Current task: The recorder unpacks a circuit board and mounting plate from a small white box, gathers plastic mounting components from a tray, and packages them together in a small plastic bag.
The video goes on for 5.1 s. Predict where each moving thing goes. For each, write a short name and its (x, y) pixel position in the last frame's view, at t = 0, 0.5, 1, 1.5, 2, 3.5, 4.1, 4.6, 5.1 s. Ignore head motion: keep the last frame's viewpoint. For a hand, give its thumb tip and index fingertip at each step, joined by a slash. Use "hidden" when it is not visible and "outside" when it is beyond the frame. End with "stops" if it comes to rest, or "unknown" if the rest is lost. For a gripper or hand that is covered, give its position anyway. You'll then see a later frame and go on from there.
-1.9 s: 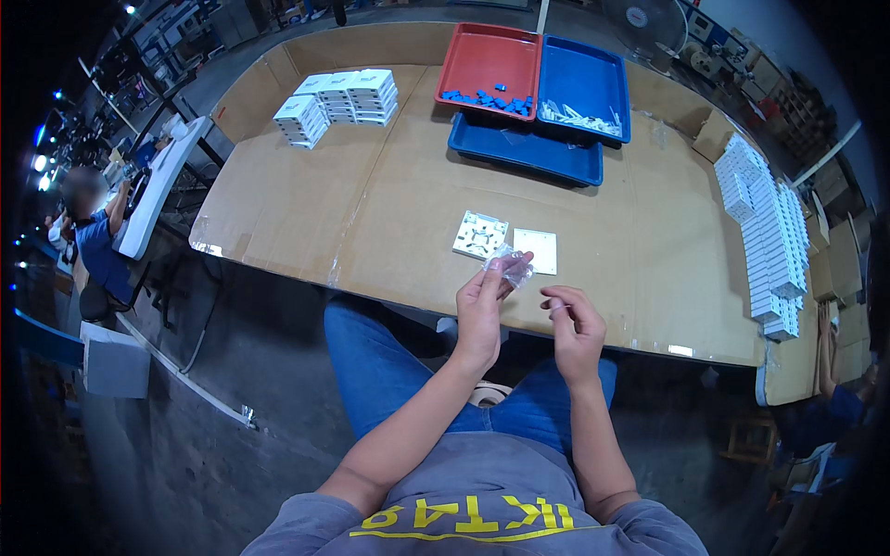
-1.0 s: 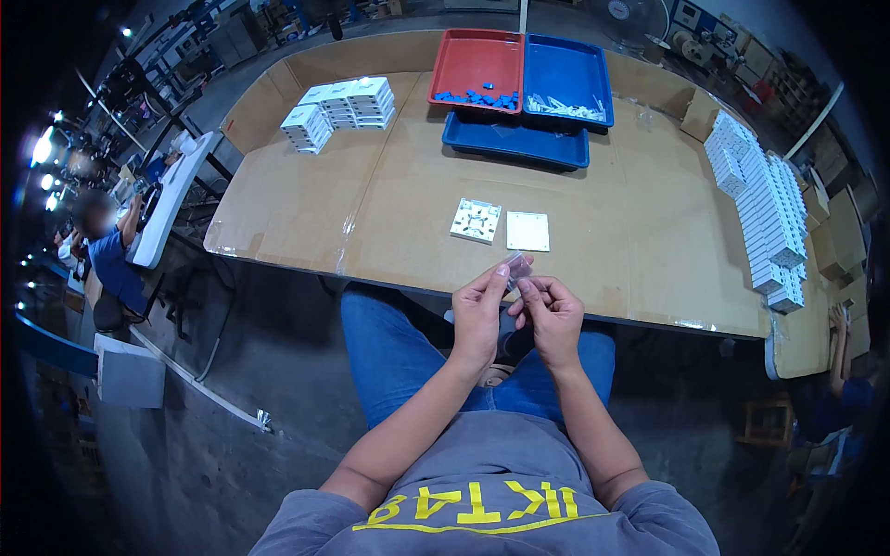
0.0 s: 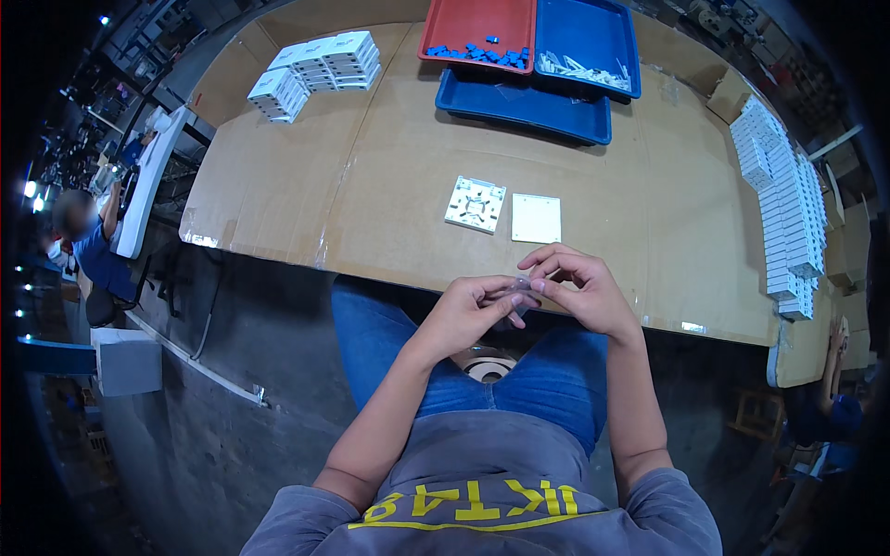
small clear plastic bag: (521, 295) (510, 300) (506, 302) (510, 300) (506, 296) (506, 248) (526, 254) stops
small thin fastener: hidden hidden hidden hidden hidden hidden (588, 93) (552, 239) (532, 238)
left hand: (520, 299)/(533, 288) (506, 271)/(527, 275) (505, 277)/(525, 293) (510, 277)/(531, 288) (507, 267)/(531, 276) (492, 230)/(527, 238) (507, 229)/(542, 242) (523, 233)/(549, 246) (521, 231)/(547, 243)
right hand: (537, 286)/(532, 282) (531, 279)/(518, 277) (535, 298)/(528, 294) (534, 266)/(518, 275) (506, 271)/(494, 291) (563, 79)/(568, 75) (589, 97)/(587, 94) (557, 237)/(555, 232) (538, 236)/(532, 239)

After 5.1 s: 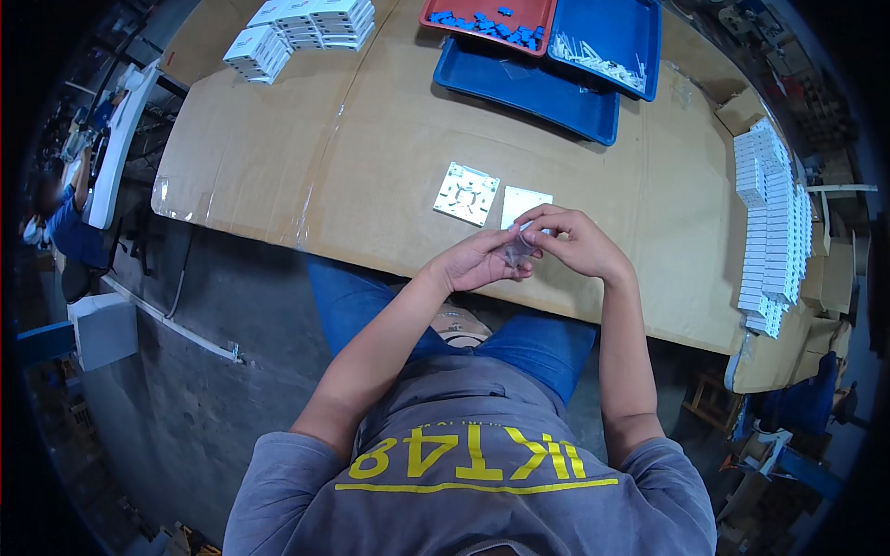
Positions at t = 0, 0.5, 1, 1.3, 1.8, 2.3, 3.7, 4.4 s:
white plastic wall plug: hidden hidden hidden (621, 72) (651, 86) (552, 232) (517, 271) hidden
right hand: (528, 237)/(521, 237) (517, 240)/(511, 244) (634, 84)/(632, 78) (621, 77)/(621, 69) (657, 96)/(650, 84) (563, 234)/(564, 228) (534, 252)/(533, 252) (510, 257)/(515, 261)

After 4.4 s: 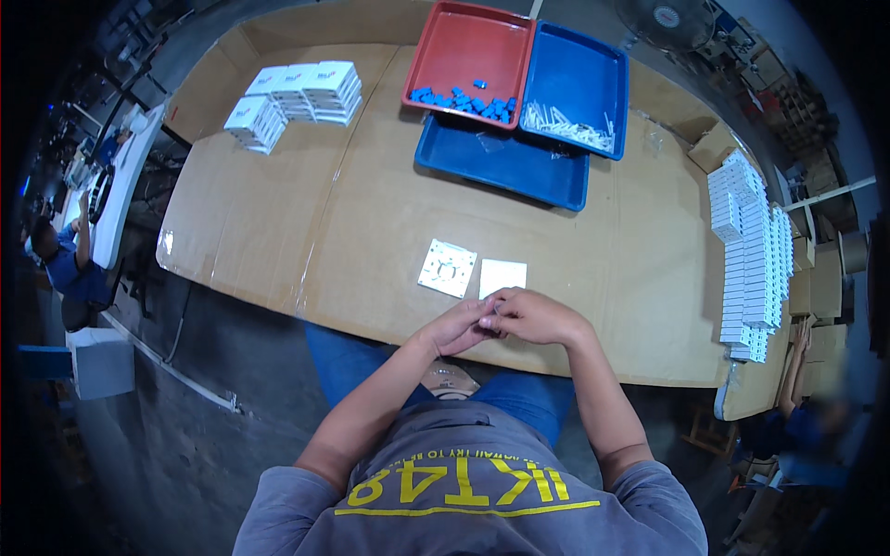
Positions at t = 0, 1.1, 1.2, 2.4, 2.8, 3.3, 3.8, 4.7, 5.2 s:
small clear plastic bag: (491, 320) (496, 311) (496, 310) (495, 308) (501, 307) (498, 313) (493, 317) (504, 314) (512, 298)
thin white plastic mounting piece: hidden hidden hidden (554, 217) (522, 296) (502, 301) hidden hidden hidden
left hand: (486, 298)/(509, 307) (485, 291)/(515, 306) (485, 291)/(515, 306) (486, 290)/(512, 298) (487, 287)/(513, 299) (491, 291)/(514, 301) (490, 294)/(510, 302) (496, 316)/(515, 311) (501, 302)/(511, 299)
right hand: (487, 324)/(493, 326) (573, 134)/(576, 132) (572, 133)/(575, 132) (553, 218)/(548, 216) (526, 296)/(526, 288) (511, 301)/(508, 298) (497, 305)/(493, 306) (506, 318)/(501, 308) (512, 305)/(508, 298)

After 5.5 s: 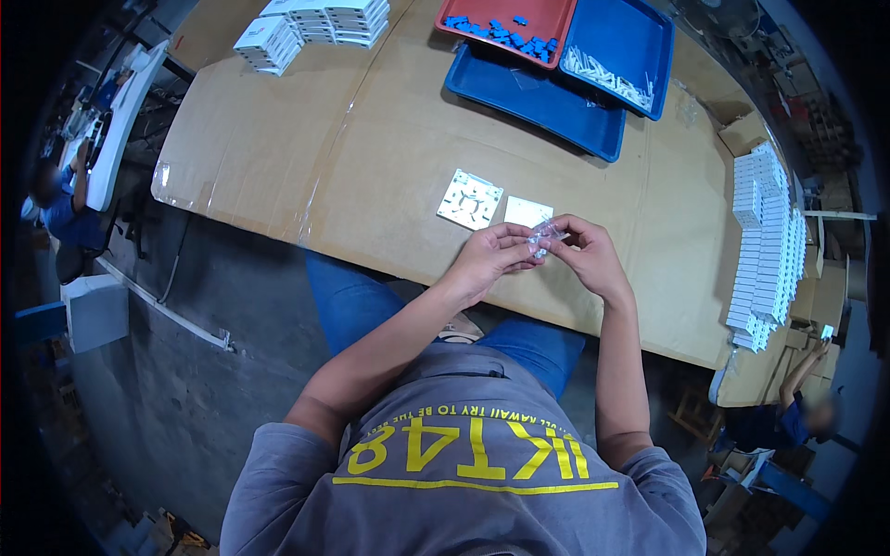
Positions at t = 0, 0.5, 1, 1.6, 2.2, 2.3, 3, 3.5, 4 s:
small clear plastic bag: (542, 238) (539, 242) (526, 250) (522, 248) (525, 248) (527, 244) (518, 260) stops
left hand: (532, 244)/(534, 236) (524, 236)/(530, 236) (526, 227)/(543, 245) (524, 220)/(541, 237) (520, 216)/(542, 234) (521, 213)/(541, 231) (518, 238)/(540, 254) stops
right hand: (545, 242)/(543, 234) (547, 242)/(545, 239) (539, 249)/(541, 242) (529, 240)/(523, 240) (535, 239)/(524, 251) (543, 230)/(528, 239) (604, 98)/(601, 93) (598, 76)/(597, 67) (615, 55)/(619, 41)

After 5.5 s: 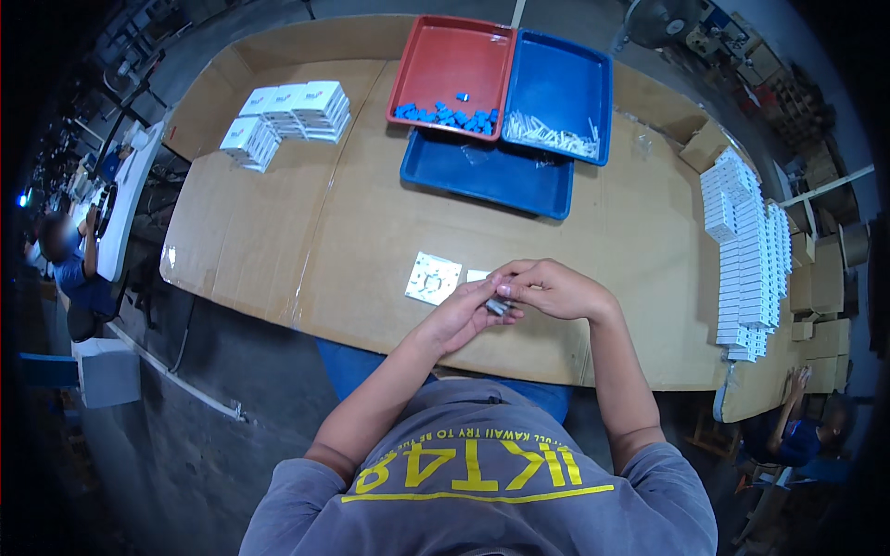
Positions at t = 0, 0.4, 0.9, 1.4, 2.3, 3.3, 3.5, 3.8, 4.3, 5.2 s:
small clear plastic bag: (498, 302) (492, 312) (490, 319) (490, 321) (499, 298) (495, 298) (488, 298) (482, 295) stops
thin translucent plastic piece: hidden hidden hidden (566, 90) (515, 282) hidden hidden hidden hidden hidden
left hand: (493, 274)/(516, 288) (483, 294)/(509, 303) (479, 303)/(506, 310) (480, 304)/(506, 311) (484, 279)/(512, 287) (490, 297)/(497, 299) (476, 289)/(480, 279) (469, 284)/(473, 276) (465, 284)/(467, 278) (472, 292)/(472, 284)
right hand: (504, 290)/(496, 293) (551, 157)/(549, 154) (544, 126)/(542, 123) (575, 89)/(576, 85) (531, 277)/(532, 274) (502, 292)/(506, 269) (494, 295)/(499, 270) (494, 290)/(492, 281) (493, 285)/(490, 282) (482, 291)/(480, 285)

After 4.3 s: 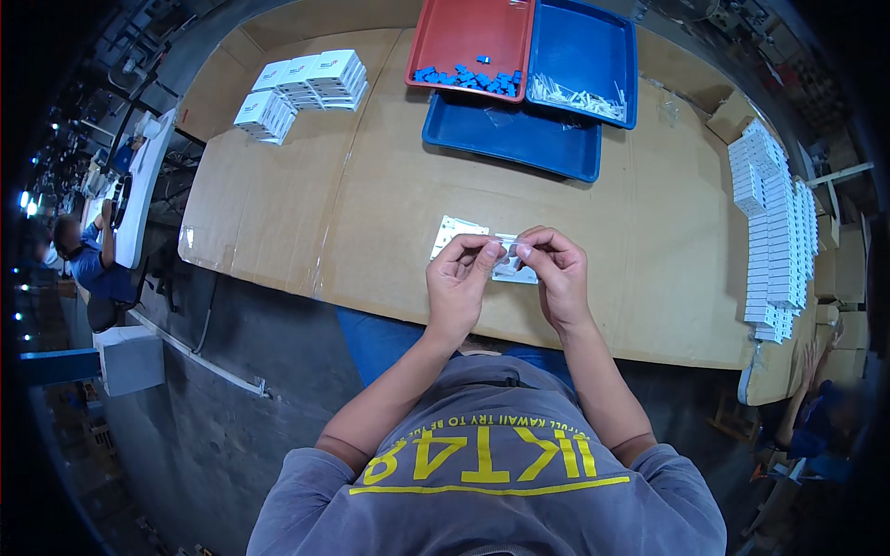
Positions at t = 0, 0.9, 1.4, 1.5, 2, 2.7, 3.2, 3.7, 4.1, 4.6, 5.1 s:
small clear plastic bag: (509, 259) (508, 262) (507, 262) (508, 262) (514, 259) (522, 258) (512, 256) (509, 258) (508, 256) (489, 252) (466, 237)
left hand: (492, 246)/(494, 241) (500, 255)/(500, 247) (501, 251)/(499, 248) (500, 251)/(502, 252) (493, 253)/(506, 256) (499, 261)/(503, 260) (491, 258)/(489, 250) (487, 260)/(483, 253) (490, 260)/(488, 247) (474, 258)/(478, 239) (457, 239)/(458, 227)
right hand: (521, 248)/(518, 245) (511, 254)/(508, 247) (514, 257)/(511, 251) (519, 257)/(516, 252) (531, 265)/(524, 249) (514, 264)/(513, 246) (514, 253)/(512, 235) (506, 265)/(505, 240) (503, 263)/(504, 239) (503, 258)/(499, 238) (484, 242)/(484, 233)

